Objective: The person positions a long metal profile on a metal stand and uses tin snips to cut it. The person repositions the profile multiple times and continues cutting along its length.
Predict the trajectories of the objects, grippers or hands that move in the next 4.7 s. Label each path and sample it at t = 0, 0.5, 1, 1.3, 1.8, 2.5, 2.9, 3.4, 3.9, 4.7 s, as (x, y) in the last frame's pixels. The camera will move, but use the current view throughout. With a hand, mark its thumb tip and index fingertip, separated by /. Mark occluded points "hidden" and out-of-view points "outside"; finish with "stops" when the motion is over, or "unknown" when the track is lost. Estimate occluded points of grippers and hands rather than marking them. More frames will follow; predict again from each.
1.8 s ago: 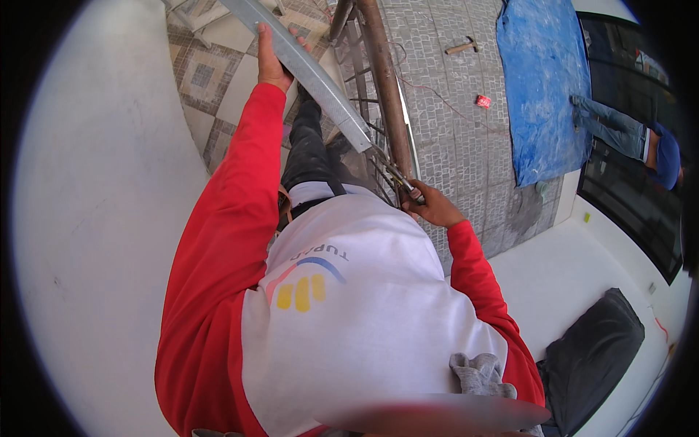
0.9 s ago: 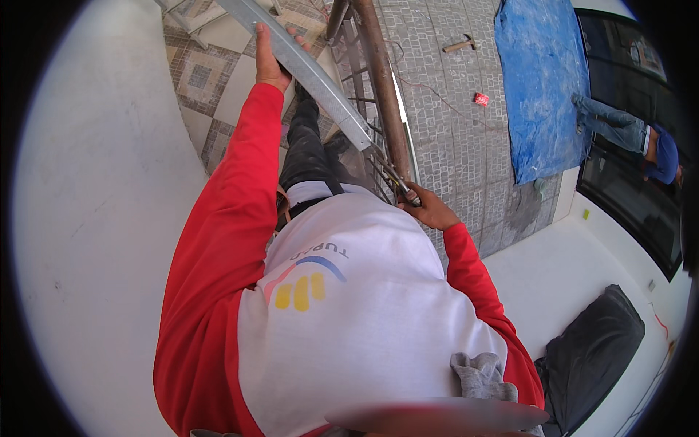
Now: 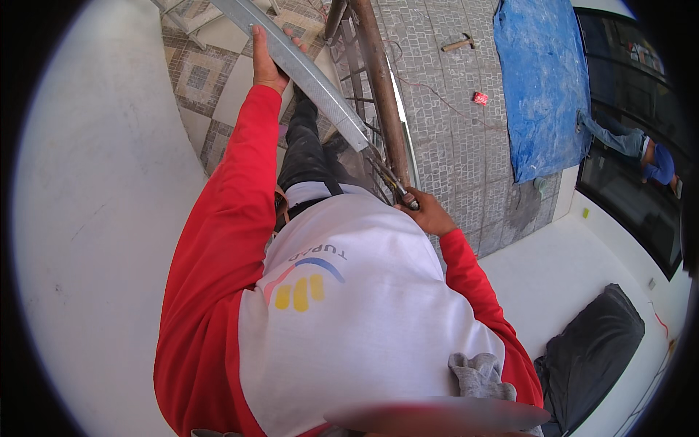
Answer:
tin snips: (390, 177) (389, 178) (386, 177) (384, 176) (383, 175) (381, 173) (380, 173) (380, 171) (380, 167) (382, 164)
right hand: (396, 208)/(401, 188) (394, 208)/(401, 192) (393, 207)/(400, 190) (390, 208)/(395, 188) (390, 206)/(395, 186) (386, 204)/(391, 185) (384, 202)/(389, 186) (380, 199)/(387, 190) (380, 194)/(390, 180) (381, 190)/(393, 178)

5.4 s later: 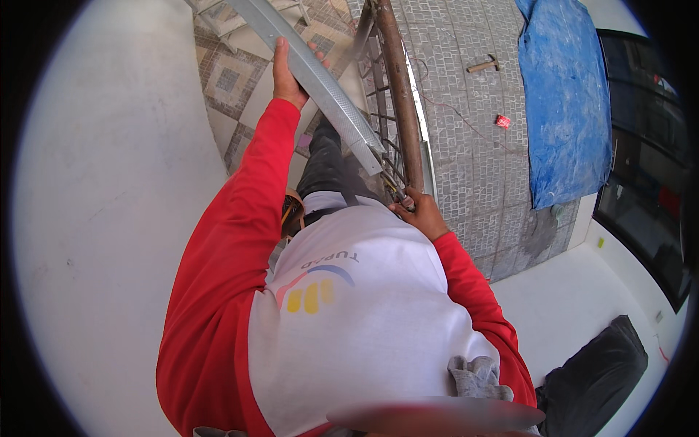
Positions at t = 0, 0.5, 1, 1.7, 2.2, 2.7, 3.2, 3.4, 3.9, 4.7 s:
long silver metal profile: (296, 54) (295, 51) (297, 51) (298, 50) (282, 52) (234, 72) (204, 78) (203, 78) (199, 79) (195, 79)
tin snips: (394, 182) (392, 181) (392, 179) (393, 179) (388, 188) (348, 159) (306, 158) (303, 158) (299, 159) (303, 153)
left hand: (276, 39)/(304, 44) (277, 38)/(301, 42) (280, 37)/(302, 40) (281, 36)/(304, 39) (266, 39)/(297, 42) (216, 70)/(248, 61) (190, 87)/(224, 76) (192, 88)/(223, 75) (189, 89)/(219, 77) (185, 91)/(218, 79)
right hand: (390, 209)/(402, 199) (387, 206)/(399, 192) (385, 203)/(397, 190) (385, 201)/(398, 192) (394, 216)/(399, 195) (376, 174)/(364, 153) (330, 160)/(313, 149) (327, 166)/(307, 150) (317, 158)/(309, 148) (323, 155)/(316, 139)

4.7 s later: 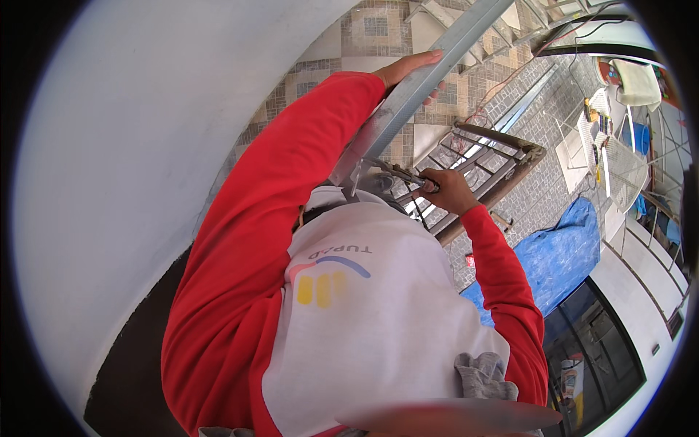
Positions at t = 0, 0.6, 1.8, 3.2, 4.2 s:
long silver metal profile: (447, 52) (449, 51) (457, 65) (515, 93) (542, 110)
tin snips: (405, 175) (407, 173) (449, 207) (445, 274) (447, 212)
left hand: (441, 52)/(445, 71) (446, 54)/(443, 67) (450, 55)/(458, 76) (506, 119)/(501, 119) (502, 155)/(520, 166)
right hand: (417, 195)/(423, 179) (424, 195)/(425, 181) (441, 231)/(453, 222) (428, 278)/(422, 276) (436, 203)/(430, 202)

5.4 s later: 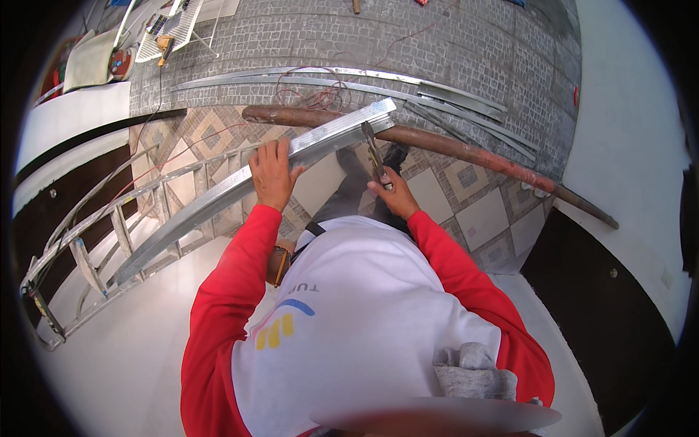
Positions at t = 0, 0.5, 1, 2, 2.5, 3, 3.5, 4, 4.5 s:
left hand: (301, 168)/(287, 140) (299, 172)/(290, 147) (287, 163)/(291, 150) (288, 164)/(292, 148) (285, 156)/(289, 141) (280, 147)/(285, 132) stops

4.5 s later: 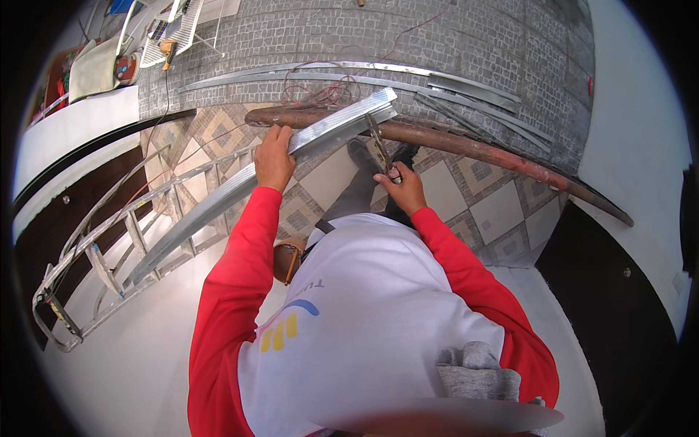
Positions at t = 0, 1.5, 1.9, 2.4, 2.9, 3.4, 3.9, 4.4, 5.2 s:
long silver metal profile: (245, 180) (247, 186) (247, 185) (240, 180) (240, 180) (254, 187) (261, 188) (262, 188) (267, 184)
tin snips: (382, 152) (385, 154) (386, 155) (431, 151) (476, 118) (464, 116) (462, 106) (460, 101) (459, 97)
left hand: (286, 152)/(289, 136) (290, 156)/(294, 139) (290, 156)/(294, 140) (292, 134)/(294, 124) (293, 136)/(292, 126) (303, 155)/(301, 143) stops
right hand: (376, 178)/(389, 169) (381, 183)/(395, 174) (382, 181)/(396, 174) (431, 186)/(441, 175) (490, 151)/(491, 131) (493, 141)/(482, 115) (488, 124)/(476, 99) (488, 118)/(474, 95) (489, 112)/(477, 90)

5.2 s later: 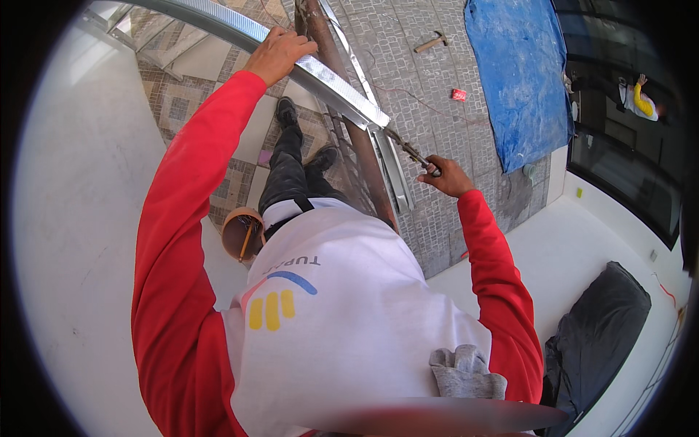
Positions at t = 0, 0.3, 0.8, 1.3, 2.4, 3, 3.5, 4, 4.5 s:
long silver metal profile: (246, 34) (245, 33) (241, 35) (233, 45) (241, 51) (237, 53) (223, 83) (221, 96) (222, 97)
tin snips: (412, 152) (411, 153) (410, 155) (400, 168) (390, 167) (391, 185) (385, 207) (380, 210) (379, 208)
left hand: (290, 55)/(310, 47) (289, 60)/(308, 48) (305, 73)/(321, 63) (304, 83)/(310, 78) (269, 69)/(291, 66) (251, 72)/(284, 63) (221, 98)/(264, 80) (213, 111)/(256, 87) (212, 113)/(255, 89)
right hand: (420, 180)/(426, 162) (421, 181)/(425, 166) (422, 184)/(424, 177) (409, 190)/(410, 194) (399, 186)/(394, 189) (388, 222)/(396, 193) (394, 234)/(390, 206) stops

